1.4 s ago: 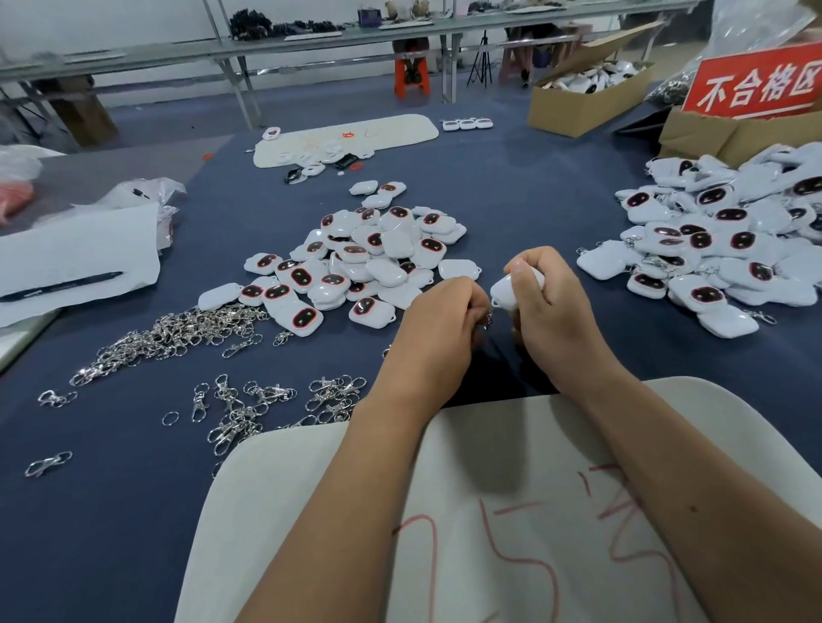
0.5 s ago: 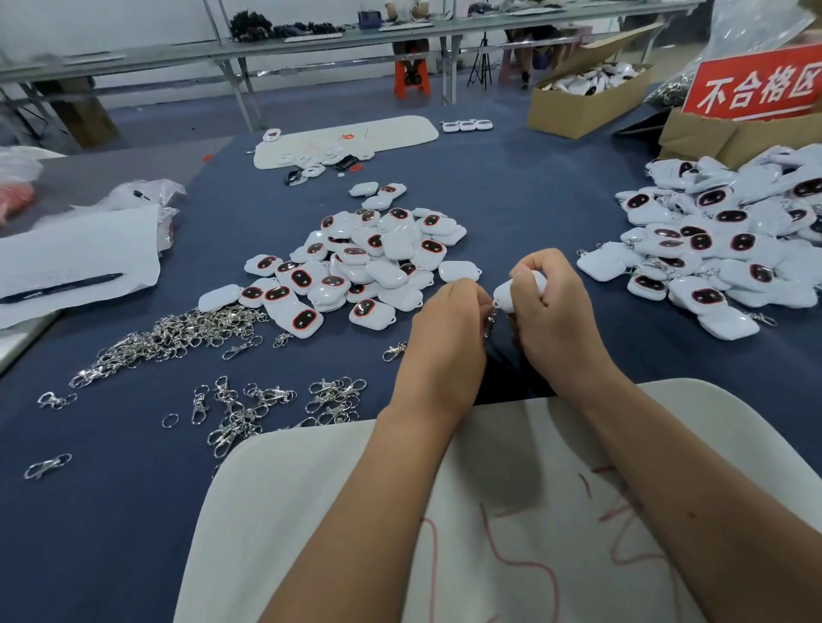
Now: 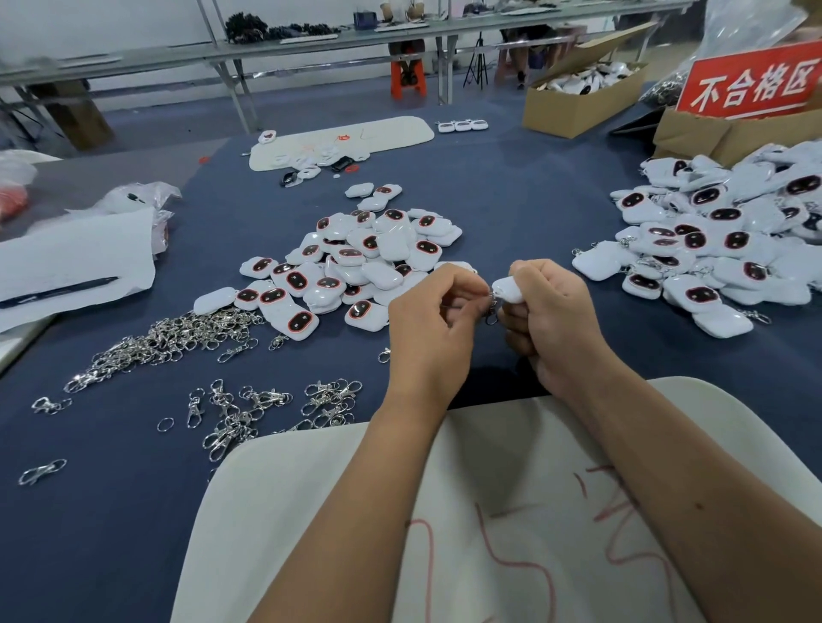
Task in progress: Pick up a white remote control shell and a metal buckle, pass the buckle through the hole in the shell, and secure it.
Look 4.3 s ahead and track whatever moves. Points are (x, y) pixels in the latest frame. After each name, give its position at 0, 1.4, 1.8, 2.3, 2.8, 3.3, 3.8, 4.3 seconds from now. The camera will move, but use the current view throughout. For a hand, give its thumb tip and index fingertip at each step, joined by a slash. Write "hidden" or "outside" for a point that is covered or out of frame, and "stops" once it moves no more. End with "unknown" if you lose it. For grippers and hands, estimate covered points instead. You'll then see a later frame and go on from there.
white remote control shell: (510, 289) (499, 275) (497, 284) (494, 279) (492, 288) (494, 277) stops
metal buckle with key ring: (491, 312) (463, 306) (464, 310) (460, 288) (439, 312) (459, 288) (442, 307) (456, 290)
left hand: (480, 303)/(485, 299) (465, 291)/(459, 285) (452, 313)/(464, 314) (452, 286)/(449, 279) (451, 312)/(461, 316) (459, 291)/(452, 284) (455, 307)/(458, 305) (453, 296)/(451, 289)
right hand: (511, 270)/(519, 285) (493, 255)/(493, 281) (476, 277)/(485, 288) (493, 257)/(478, 276) (473, 280)/(480, 292) (491, 269)/(484, 271) (476, 280)/(483, 285) (486, 268)/(481, 270)

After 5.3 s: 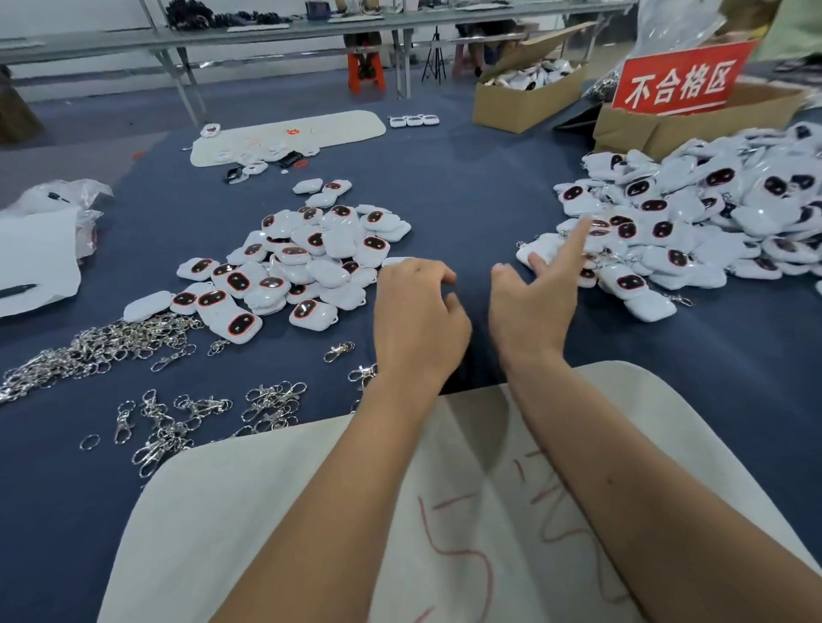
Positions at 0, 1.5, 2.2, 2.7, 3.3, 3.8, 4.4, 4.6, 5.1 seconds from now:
white remote control shell: (393, 262) (409, 347) (408, 343) (401, 348) (435, 301) (452, 295) stops
metal buckle with key ring: (363, 374) (363, 356) (354, 347) (356, 355) (395, 301) (401, 296) (402, 308) (397, 309) (402, 316)
left hand: (448, 292)/(454, 274) (333, 290)/(342, 307) (339, 278)/(347, 296) (319, 263)/(332, 290) (381, 289)/(388, 289) (383, 296)/(386, 285) (387, 296)/(397, 304) (385, 297)/(397, 305) (386, 299)/(396, 311)
right hand: (508, 263)/(589, 216) (372, 366)/(382, 365) (369, 349)/(363, 341) (369, 344)/(372, 346) (405, 292)/(404, 308) (417, 286)/(415, 294) (407, 295)/(401, 299) (407, 296)/(404, 302) (404, 302)/(402, 306)

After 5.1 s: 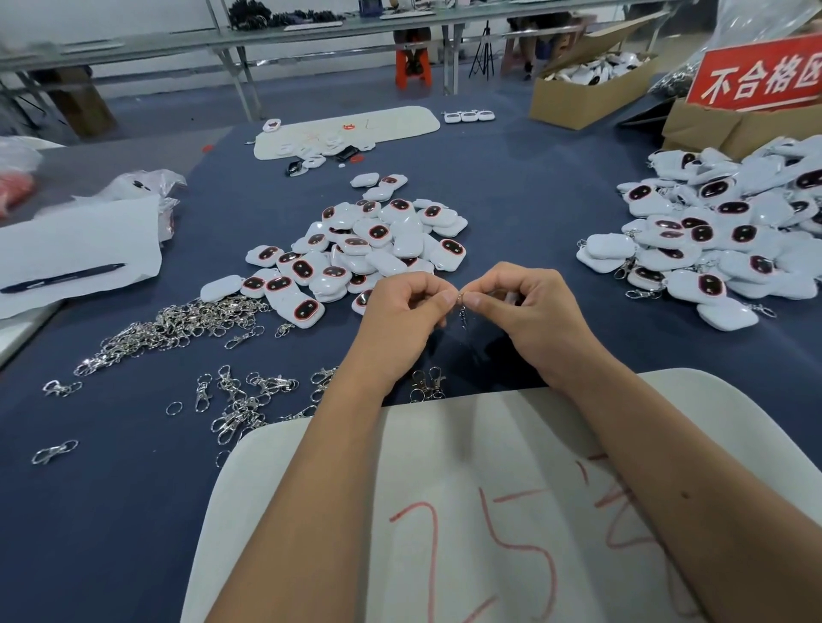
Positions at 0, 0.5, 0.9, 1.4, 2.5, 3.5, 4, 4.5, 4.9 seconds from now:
white remote control shell: (512, 297) (510, 297) (508, 298) (516, 293) (516, 296) (521, 298) (473, 316) (482, 301) (518, 269)
metal buckle with key ring: (462, 310) (463, 314) (459, 297) (469, 297) (470, 302) (461, 296) (468, 307) (460, 290) (476, 306)
right hand: (465, 296)/(463, 300) (464, 299)/(461, 299) (465, 294)/(458, 298) (476, 288)/(470, 292) (473, 292)/(467, 297) (477, 261)/(481, 291) (480, 296)/(467, 288) (464, 296)/(464, 300) (511, 265)/(512, 253)

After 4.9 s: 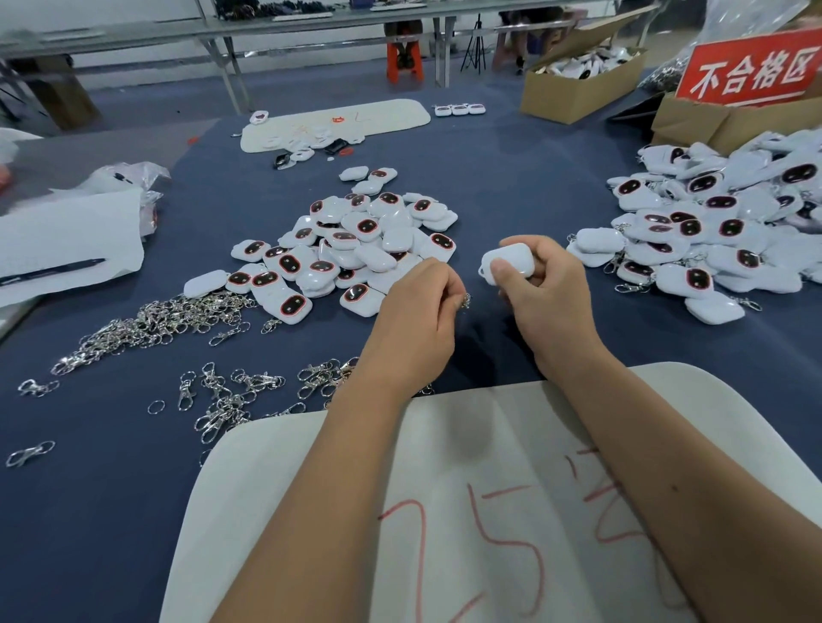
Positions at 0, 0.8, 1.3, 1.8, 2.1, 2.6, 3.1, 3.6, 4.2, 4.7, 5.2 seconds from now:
white remote control shell: (507, 263) (496, 275) (492, 276) (495, 274) (504, 267) (503, 270) (504, 263) (489, 266) stops
metal buckle with key ring: (465, 301) (470, 312) (467, 314) (467, 308) (480, 281) (474, 298) (483, 290) (461, 269) (458, 267) (464, 287) (436, 284)
left hand: (446, 296)/(455, 302) (448, 295)/(457, 303) (446, 296)/(453, 304) (446, 294)/(457, 301) (470, 287)/(475, 280) (461, 284)/(467, 290) (472, 280)/(469, 275) (447, 277)/(455, 274) (458, 275)/(451, 267) (449, 288)/(463, 291) (452, 281)/(458, 278)
right hand: (500, 259)/(501, 247) (498, 270)/(482, 262) (495, 272)/(480, 267) (495, 271)/(483, 271) (507, 262)/(493, 259) (500, 261)/(491, 264) (500, 251)/(492, 256) (490, 255)/(480, 259) (486, 255)/(473, 253) (489, 253)/(481, 265) (492, 251)/(480, 261)

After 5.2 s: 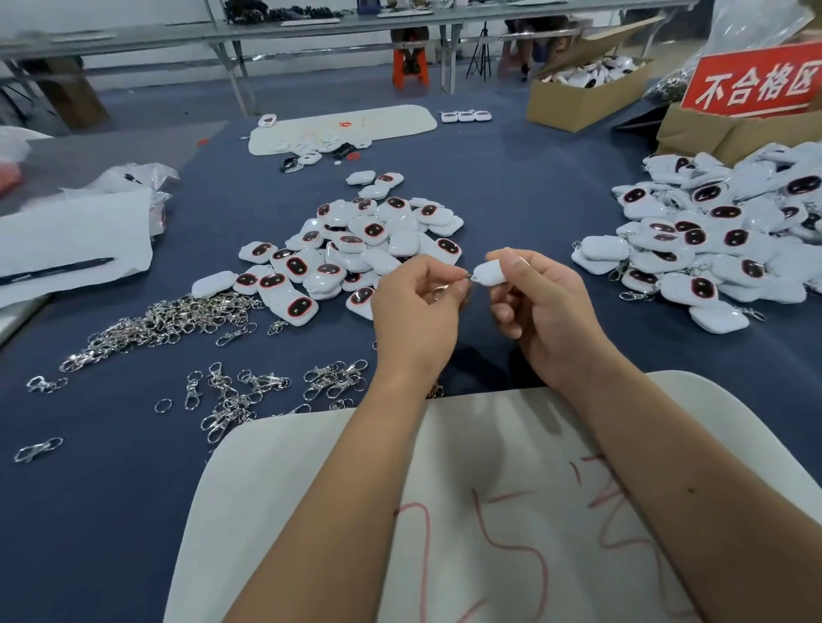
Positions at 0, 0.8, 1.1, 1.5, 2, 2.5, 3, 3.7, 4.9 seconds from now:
white remote control shell: (493, 272) (621, 282) stops
metal buckle with key ring: (444, 289) (618, 307) stops
white remote control shell: (361, 303) (361, 303) (395, 317) (440, 336) (494, 311) (497, 311) (493, 341) stops
metal buckle with key ring: (381, 343) (381, 343) (381, 343) (381, 343) (412, 317) (444, 291) (450, 306) (455, 292) (452, 298)
left hand: (458, 286)/(464, 283) (455, 286)/(446, 264) (421, 308)/(437, 280) (368, 309)/(395, 290) (410, 318)/(406, 320) (429, 294)/(437, 297) (433, 296)/(442, 302) (443, 294)/(454, 300) (441, 296)/(446, 300)
right hand: (499, 257)/(487, 266) (550, 255)/(625, 224) (477, 288)/(471, 271) (408, 359)/(413, 322) (456, 302)/(450, 306) (454, 302)/(457, 309) (457, 297)/(457, 305) (463, 290)/(464, 301) (461, 293)/(455, 299)

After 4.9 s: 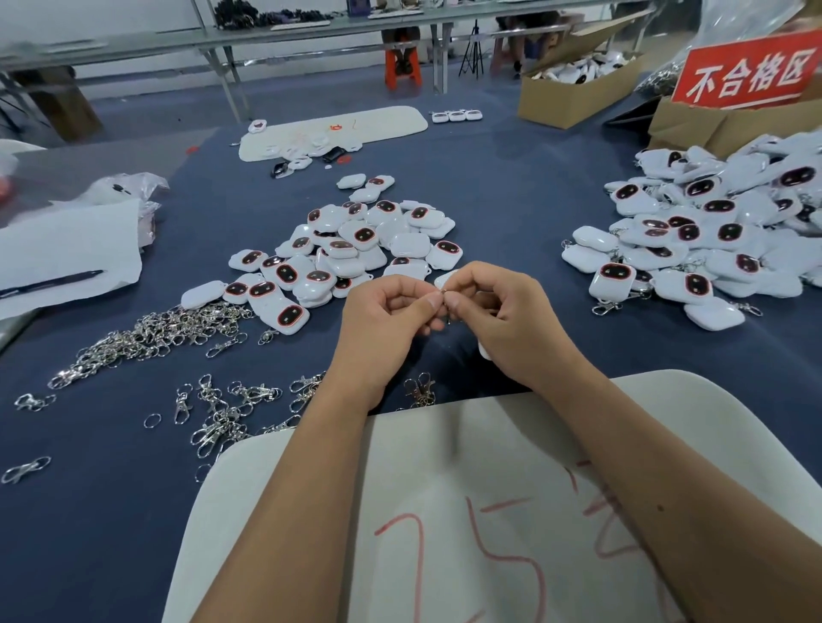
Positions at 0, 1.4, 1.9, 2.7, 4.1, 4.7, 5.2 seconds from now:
white remote control shell: (485, 348) (491, 340) (488, 338) (489, 286) (487, 291) (497, 287) (487, 295)
metal buckle with key ring: (444, 302) (454, 304) (444, 307) (460, 320) (460, 326) (466, 317) (457, 336)
left hand: (432, 301)/(437, 305) (435, 288)/(444, 297) (426, 289)/(437, 300) (440, 315)/(453, 322) (434, 316)/(453, 321) (450, 307)/(461, 304) (446, 320)/(453, 326)
right hand: (452, 297)/(446, 303) (459, 291)/(455, 305) (462, 268)/(478, 290) (477, 273)/(477, 276) (479, 278)/(479, 287) (485, 272)/(484, 283) (476, 281)/(480, 291)

